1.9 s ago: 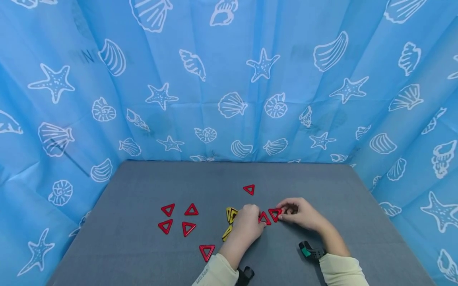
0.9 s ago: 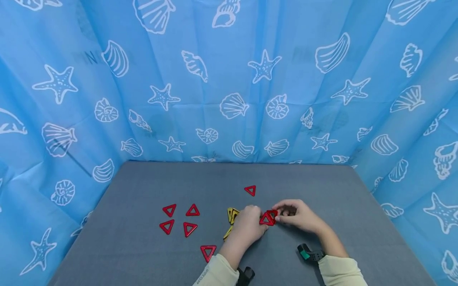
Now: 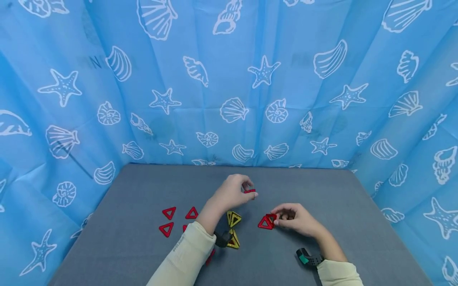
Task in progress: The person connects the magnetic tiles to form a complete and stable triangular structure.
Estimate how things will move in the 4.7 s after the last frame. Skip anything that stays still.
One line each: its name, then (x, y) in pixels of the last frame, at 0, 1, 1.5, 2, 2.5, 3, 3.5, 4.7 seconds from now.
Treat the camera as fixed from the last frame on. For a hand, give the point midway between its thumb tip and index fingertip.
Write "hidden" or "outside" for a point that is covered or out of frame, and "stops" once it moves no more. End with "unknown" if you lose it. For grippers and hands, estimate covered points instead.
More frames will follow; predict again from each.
red and yellow triangular magnetic tile: (250, 191) (252, 192) (251, 194) (252, 201) (261, 212) (264, 217) stops
left hand: (261, 192) (257, 195) (257, 196) (257, 199) (265, 214) (267, 217) (267, 218) (201, 201)

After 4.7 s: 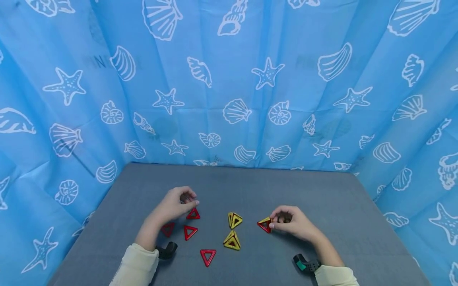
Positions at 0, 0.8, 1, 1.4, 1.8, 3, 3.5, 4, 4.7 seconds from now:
red and yellow triangular magnetic tile: (194, 214) (194, 214) (194, 213) (194, 212) (193, 212) (225, 201) (253, 211) (255, 215) (262, 223)
left hand: (202, 201) (199, 211) (199, 212) (199, 214) (198, 214) (230, 202) (258, 214) (262, 221) (265, 217)

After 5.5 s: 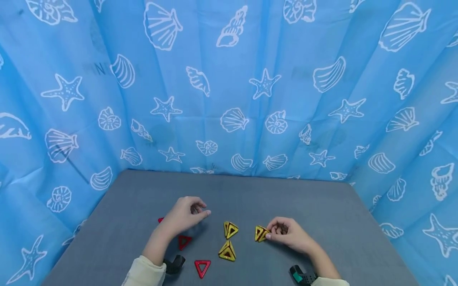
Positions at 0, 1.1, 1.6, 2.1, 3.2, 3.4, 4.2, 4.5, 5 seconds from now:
left hand: (214, 211) (191, 221) (191, 228) (187, 237) (186, 239) (186, 240) (186, 241) stops
right hand: (272, 234) (273, 236) (273, 236) (271, 224) (199, 257) (190, 268) (199, 270) (203, 271) (201, 264)

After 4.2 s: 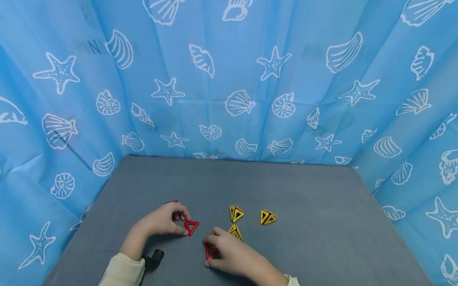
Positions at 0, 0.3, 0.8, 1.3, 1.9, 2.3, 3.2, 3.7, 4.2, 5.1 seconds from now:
red and yellow triangular magnetic tile: (210, 251) (210, 252) (208, 247) (199, 236) (200, 236) (200, 238) (198, 235) (198, 232) stops
left hand: (193, 228) (192, 228) (191, 231) (192, 231) (192, 233) (192, 234) (192, 234) (191, 234) (189, 222) (172, 227)
right hand: (207, 256) (211, 256) (209, 249) (200, 240) (201, 240) (203, 241) (197, 236) (200, 233) stops

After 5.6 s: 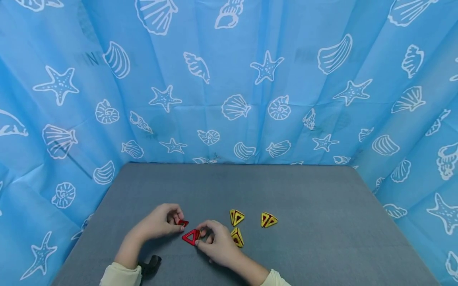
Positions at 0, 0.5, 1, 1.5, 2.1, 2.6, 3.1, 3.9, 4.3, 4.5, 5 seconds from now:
red and yellow triangular magnetic tile: (182, 223) (190, 229) (191, 232) (190, 231) (189, 232) (191, 233) stops
red and yellow triangular magnetic tile: (172, 211) (172, 211) (172, 211) (172, 211) (172, 211) (172, 211) (172, 211) (174, 215) (172, 217) (170, 218) (174, 225)
left hand: (187, 225) (193, 229) (193, 231) (192, 234) (193, 235) (192, 236) (192, 233) (173, 211) (174, 218) (173, 219) (177, 224)

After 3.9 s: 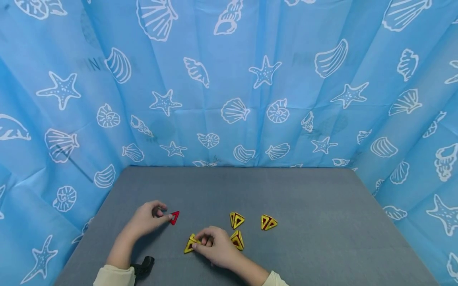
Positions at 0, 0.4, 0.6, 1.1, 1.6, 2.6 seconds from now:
red and yellow triangular magnetic tile: (174, 217) (172, 219) (170, 220) (174, 226) (183, 233) (189, 237)
left hand: (174, 214) (174, 221) (173, 222) (177, 227) (184, 233) (192, 236)

